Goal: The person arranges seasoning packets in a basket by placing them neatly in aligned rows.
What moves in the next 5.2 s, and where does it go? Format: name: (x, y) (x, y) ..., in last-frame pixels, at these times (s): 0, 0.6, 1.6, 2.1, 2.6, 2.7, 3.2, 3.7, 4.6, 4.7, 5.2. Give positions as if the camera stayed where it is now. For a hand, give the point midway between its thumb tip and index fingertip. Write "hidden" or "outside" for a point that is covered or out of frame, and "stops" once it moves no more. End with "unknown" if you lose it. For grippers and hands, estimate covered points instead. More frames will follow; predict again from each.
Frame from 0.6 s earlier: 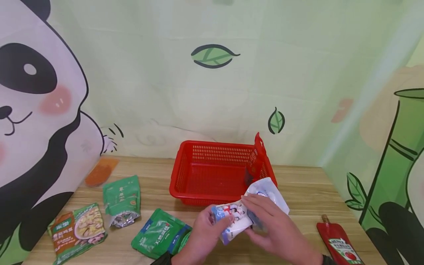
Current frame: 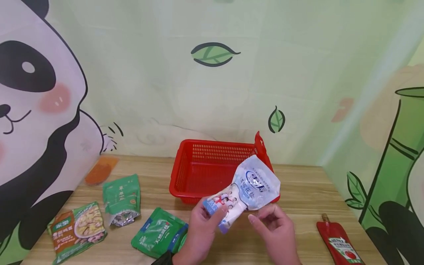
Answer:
white and blue salt pouch: (242, 194) (248, 197) (251, 198) (249, 195) (244, 182) (243, 177) (238, 158) (228, 153) (224, 162) stops
left hand: (220, 194) (225, 198) (228, 202) (227, 204) (218, 201) (214, 198) (205, 198) stops
right hand: (248, 209) (244, 191) (247, 184) (244, 184) (239, 170) (239, 166) (231, 150) (224, 147) (221, 154) stops

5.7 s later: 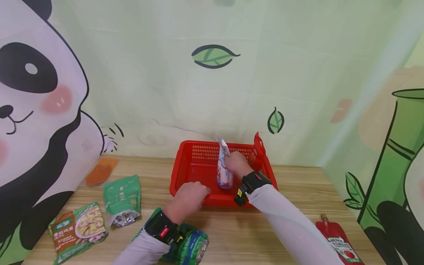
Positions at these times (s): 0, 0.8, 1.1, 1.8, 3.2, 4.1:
white and blue salt pouch: (224, 165) (223, 169) (223, 169) (222, 169) (231, 164) (233, 166)
right hand: (221, 157) (222, 168) (220, 172) (219, 171) (226, 169) (230, 170)

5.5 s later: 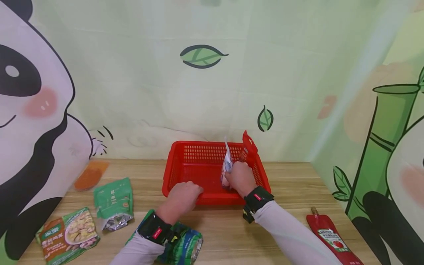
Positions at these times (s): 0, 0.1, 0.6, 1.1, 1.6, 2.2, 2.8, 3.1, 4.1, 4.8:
right hand: (223, 170) (224, 170) (224, 169) (226, 169) (225, 169) (226, 169) (228, 172) (229, 177) (227, 194) (229, 196)

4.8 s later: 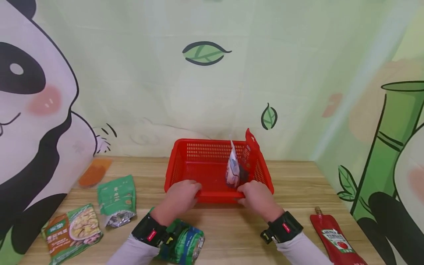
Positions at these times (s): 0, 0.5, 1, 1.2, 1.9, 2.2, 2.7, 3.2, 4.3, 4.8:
green salt pouch with blue stripe: (178, 239) (178, 239) (178, 239) (178, 239) (178, 239) (170, 234) (170, 232) (168, 231) (185, 230) (198, 222)
left hand: (198, 192) (193, 196) (170, 204) (162, 206) (152, 208) (154, 208) (159, 210) (161, 209) (180, 206) (188, 203)

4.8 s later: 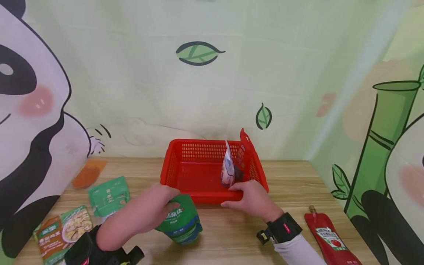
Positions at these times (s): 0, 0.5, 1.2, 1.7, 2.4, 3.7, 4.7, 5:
green salt pouch with blue stripe: (180, 219) (192, 207) (197, 198) (200, 189) (212, 170) (199, 168) (193, 165) (192, 167)
left hand: (183, 203) (195, 191) (205, 180) (207, 162) (202, 164) (212, 175) (203, 170) (200, 168)
right hand: (221, 192) (200, 200) (191, 198) (194, 190) (204, 174) (196, 176) (196, 185) (202, 185)

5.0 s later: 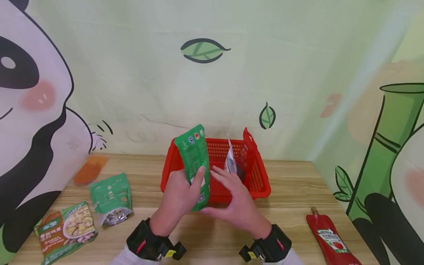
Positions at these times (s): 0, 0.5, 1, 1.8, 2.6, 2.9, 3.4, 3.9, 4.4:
green salt pouch with blue stripe: (195, 166) (198, 162) (200, 158) (204, 151) (210, 152) (211, 155) (210, 159) (214, 161) (217, 161)
left hand: (203, 167) (203, 165) (205, 161) (207, 156) (210, 154) (209, 156) (209, 158) (214, 156) (216, 159)
right hand: (204, 184) (224, 194) (228, 195) stops

